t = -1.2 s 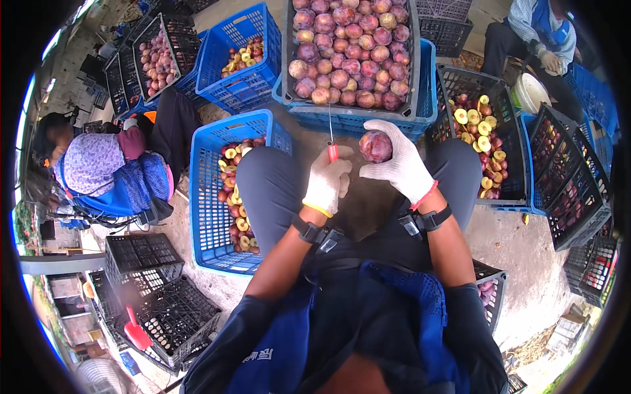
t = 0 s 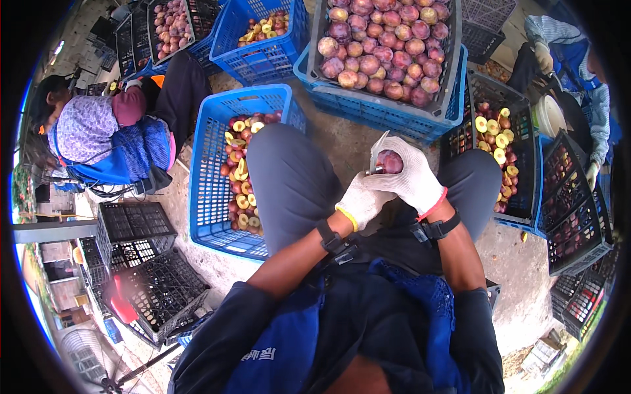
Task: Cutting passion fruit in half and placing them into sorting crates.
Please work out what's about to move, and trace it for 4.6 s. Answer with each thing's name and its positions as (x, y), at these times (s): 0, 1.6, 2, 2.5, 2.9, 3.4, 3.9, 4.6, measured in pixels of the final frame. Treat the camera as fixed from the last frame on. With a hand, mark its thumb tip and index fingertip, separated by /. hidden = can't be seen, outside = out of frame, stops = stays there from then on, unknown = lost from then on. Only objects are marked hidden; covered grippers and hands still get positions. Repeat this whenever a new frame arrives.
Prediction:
round reddish-purple fruit: (389, 163) (399, 156) (385, 166) (388, 169) (392, 167) (394, 172) (385, 179) (374, 176)
small red-handled knife: (372, 163) (383, 172) (377, 173) (381, 175) (381, 176) (381, 180) (372, 182) (366, 185)
left hand: (395, 195)/(398, 187) (387, 177)/(387, 174) (384, 182)/(384, 173) (386, 192)/(390, 181) (390, 199)/(391, 188) (385, 198)/(386, 189) (380, 202)/(383, 199) (380, 190)/(374, 181)
right hand: (369, 187)/(377, 160) (391, 175)/(395, 137) (369, 179)/(381, 148) (373, 190)/(385, 156) (378, 194)/(389, 150) (384, 192)/(391, 161) (369, 194)/(383, 160) (361, 197)/(374, 156)

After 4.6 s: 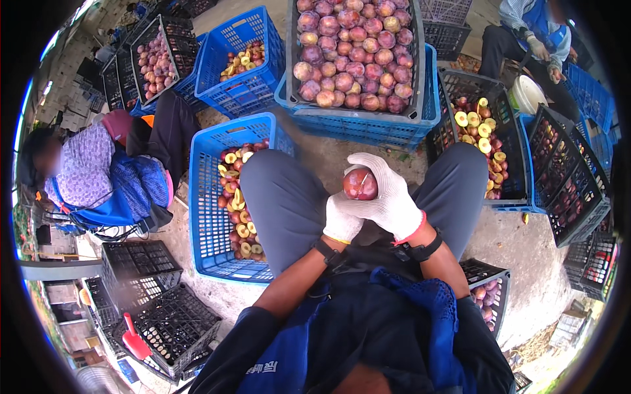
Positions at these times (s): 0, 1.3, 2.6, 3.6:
round reddish-purple fruit: (360, 184) (393, 142) hidden hidden
small red-handled knife: (356, 195) (366, 153) (344, 49) (385, 75)
left hand: (370, 198)/(363, 190) (382, 161)/(368, 131) (351, 50)/(346, 52) (378, 72)/(370, 54)
right hand: (348, 204)/(353, 164) (416, 115)/(379, 136) (355, 42)/(346, 51) (368, 59)/(357, 72)

